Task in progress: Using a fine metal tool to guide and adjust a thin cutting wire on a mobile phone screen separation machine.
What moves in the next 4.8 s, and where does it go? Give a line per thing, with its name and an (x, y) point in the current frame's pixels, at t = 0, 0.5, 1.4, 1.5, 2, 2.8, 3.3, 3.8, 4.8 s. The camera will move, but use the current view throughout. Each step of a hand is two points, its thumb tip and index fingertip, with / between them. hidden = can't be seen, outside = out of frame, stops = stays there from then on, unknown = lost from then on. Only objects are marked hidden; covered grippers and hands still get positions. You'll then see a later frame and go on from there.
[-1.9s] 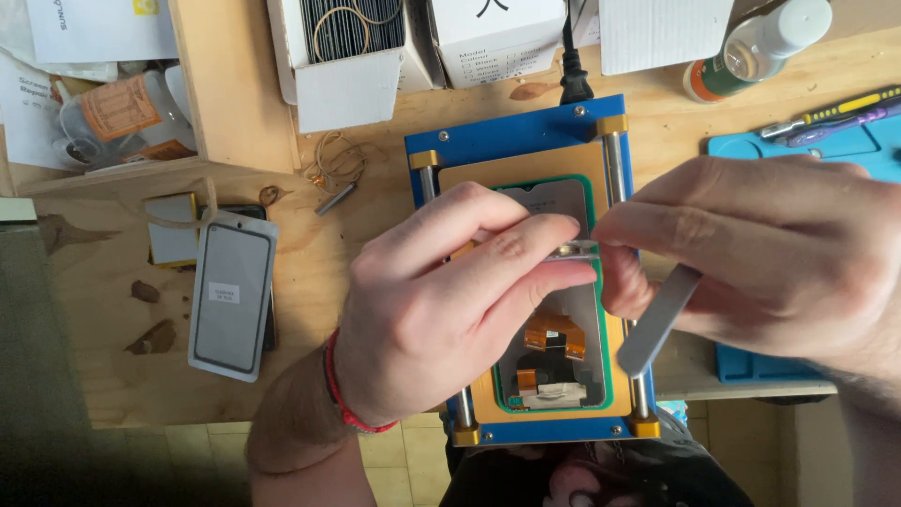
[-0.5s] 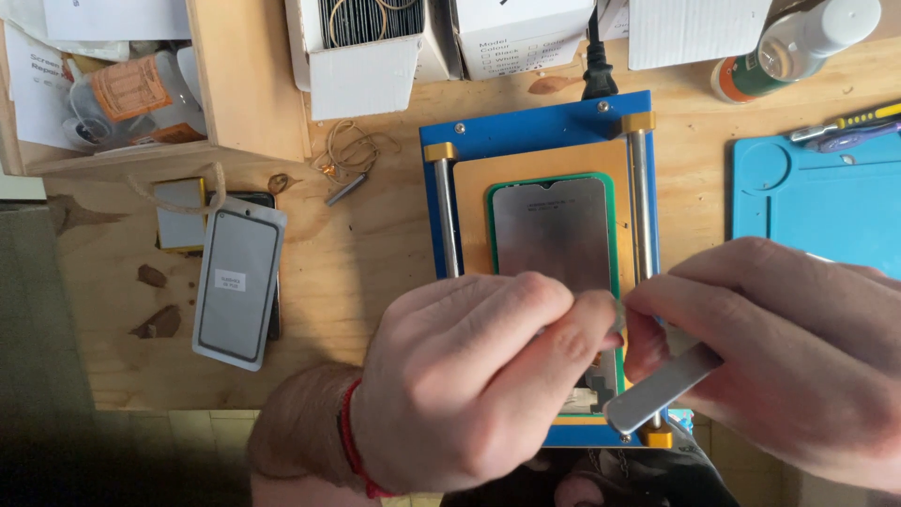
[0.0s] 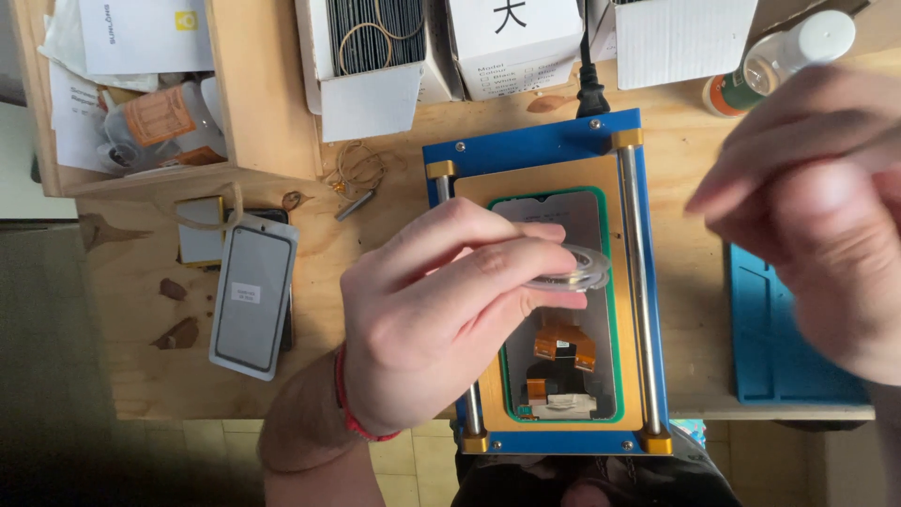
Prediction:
clear plastic spool of cutting wire: (563, 268) (538, 259) (554, 301) (556, 305) (553, 307) (576, 320) (551, 313) (546, 317) (550, 297)
metal scalpel: (731, 380) (771, 393) (720, 379) (721, 387) (713, 387) (714, 347) (780, 272) (723, 349) (724, 228)
left hand: (558, 258)/(565, 260) (528, 240)/(526, 258) (589, 322)/(563, 275) (593, 326)/(564, 278) (592, 330)/(564, 288) (601, 351)/(589, 301) (566, 298)/(548, 308) (538, 314)/(553, 314) (545, 290)/(560, 292)
right hand: (782, 182)/(702, 228) (789, 476)/(785, 429) (695, 408)/(683, 379) (691, 411)/(679, 387) (679, 412)/(667, 380) (733, 385)/(687, 344) (820, 285)/(759, 271) (831, 405)/(730, 356) (714, 240)/(657, 241)

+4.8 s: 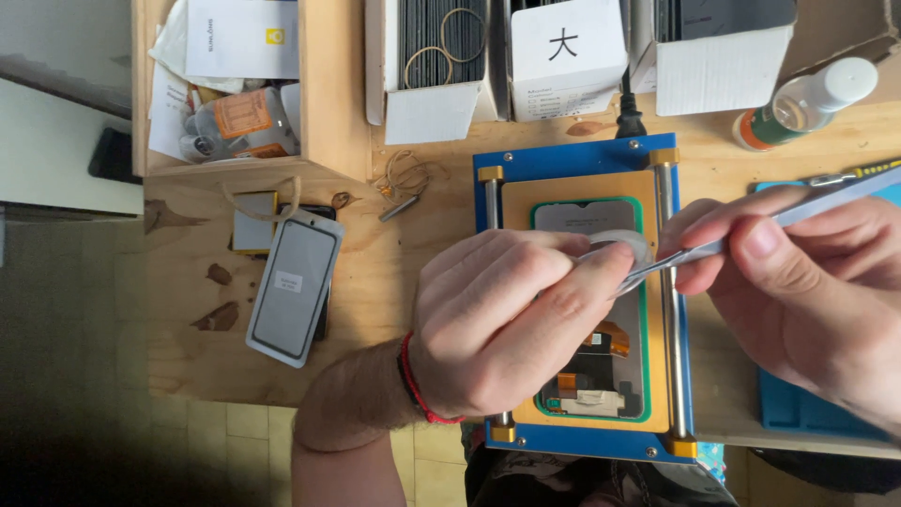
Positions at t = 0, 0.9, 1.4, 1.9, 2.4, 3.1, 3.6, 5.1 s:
clear plastic spool of cutting wire: (611, 259) (612, 260) (617, 259) (603, 232) (613, 250) (616, 253) (615, 252) (610, 261)
metal scalpel: (760, 225) (740, 218) (704, 222) (787, 173) (798, 294) (767, 232) (717, 215) (749, 347)
left hand: (607, 252)/(620, 256) (613, 253)/(628, 255) (622, 253)/(633, 253) (607, 221)/(611, 226) (613, 229)/(626, 248) (627, 244)/(621, 235) (619, 233)/(625, 236) (616, 248)/(621, 247)
right hand: (751, 235)/(698, 236) (750, 221)/(696, 228) (723, 213)/(707, 220) (798, 169)/(751, 180) (822, 292)/(733, 278) (773, 238)/(711, 226) (732, 206)/(684, 222) (800, 391)/(716, 349)

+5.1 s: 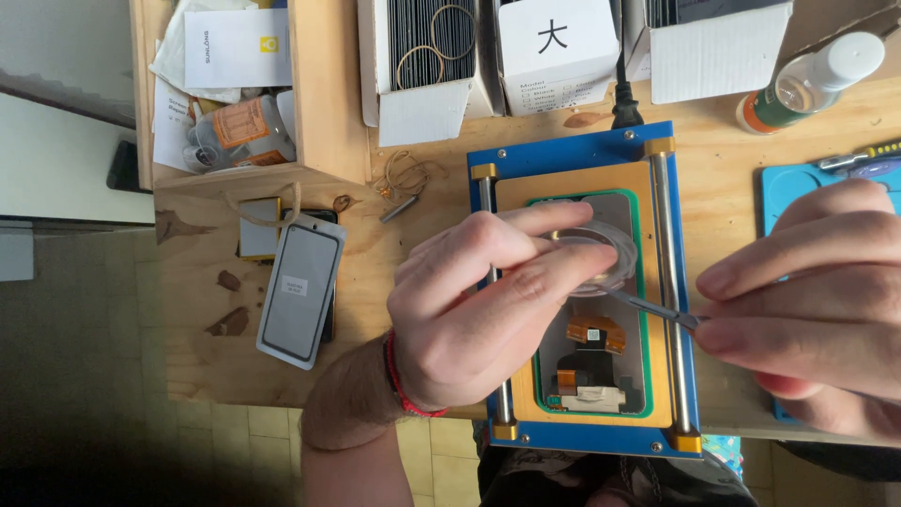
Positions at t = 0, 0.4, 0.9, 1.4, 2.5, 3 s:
clear plastic spool of cutting wire: (588, 258) (589, 260) (594, 270) (600, 289) (602, 316) (603, 318)
metal scalpel: (739, 339) (737, 339) (734, 348) (708, 395) (728, 396) (723, 407)
left hand: (595, 245)/(598, 244) (595, 246)/(595, 245) (599, 259)/(600, 252) (613, 282)/(611, 274) (616, 320)/(624, 307) (616, 321)/(623, 306)
right hand: (791, 383)/(707, 341) (792, 374)/(705, 341) (780, 395)/(704, 348) (740, 363)/(687, 391) (732, 429)/(692, 400) (791, 351)/(694, 391)

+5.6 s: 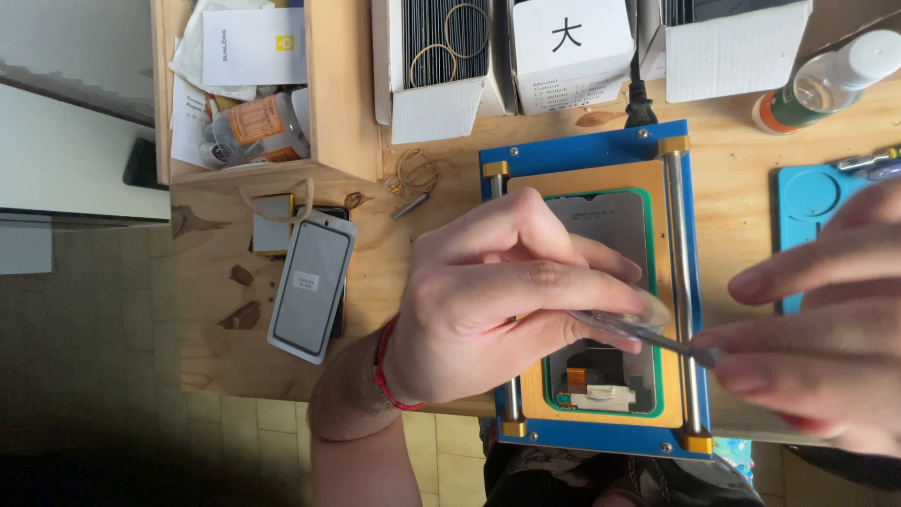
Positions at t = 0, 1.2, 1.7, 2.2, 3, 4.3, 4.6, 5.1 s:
clear plastic spool of cutting wire: (617, 317) (623, 297) (624, 294) (619, 290) (622, 279) (632, 279) stops
metal scalpel: (739, 369) (793, 266) (793, 266) (835, 284) (893, 388) (797, 313) (796, 304) (779, 232)
left hand: (645, 329)/(640, 298) (594, 278)/(596, 338) (586, 307)/(584, 325) (568, 303)/(571, 324) (609, 345)/(640, 348) (606, 262)/(615, 281) (606, 288)/(612, 286) (602, 286)/(606, 287)
right hand: (793, 418)/(737, 374) (837, 267)/(771, 268) (842, 267)/(777, 268) (879, 290)/(822, 287) (686, 322)/(673, 296) (794, 311)/(744, 299) (777, 310)/(724, 288) (769, 247)/(721, 247)

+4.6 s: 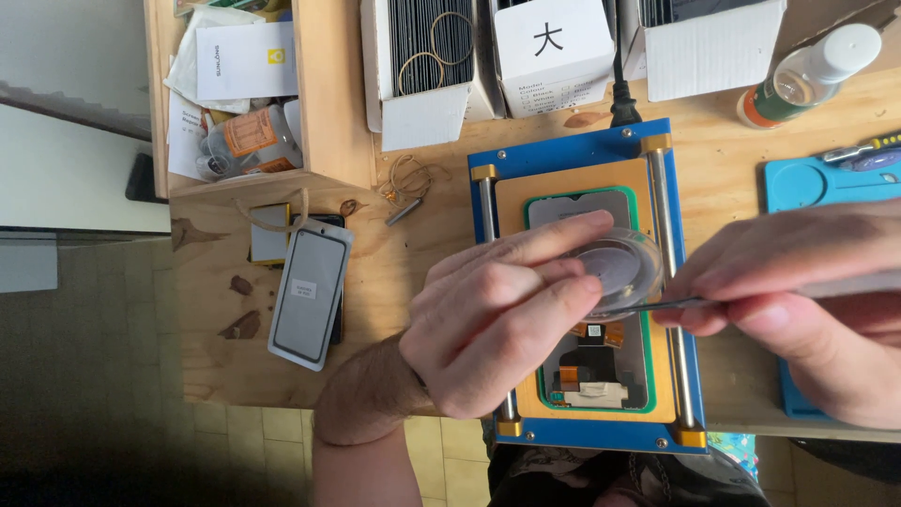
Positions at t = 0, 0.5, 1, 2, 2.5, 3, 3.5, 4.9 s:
clear plastic spool of cutting wire: (612, 272) (607, 271) (597, 259) (595, 256) (597, 255) (603, 263) (599, 262) (591, 244)
metal scalpel: (771, 293) (751, 223) (785, 306) (780, 235) (778, 285) (755, 224) (720, 206) (797, 249)
left hand: (584, 283)/(588, 280) (581, 281)/(582, 282) (579, 260)/(585, 266) (571, 258)/(580, 259) (584, 251)/(584, 259) (596, 257)/(589, 265) (583, 257)/(584, 258) (569, 236)/(579, 239)
right hand: (753, 300)/(703, 280) (741, 237)/(697, 239) (814, 303)/(754, 293) (778, 240)/(731, 236) (780, 287)/(727, 273) (743, 236)/(694, 224) (726, 211)/(685, 213) (864, 217)/(779, 260)

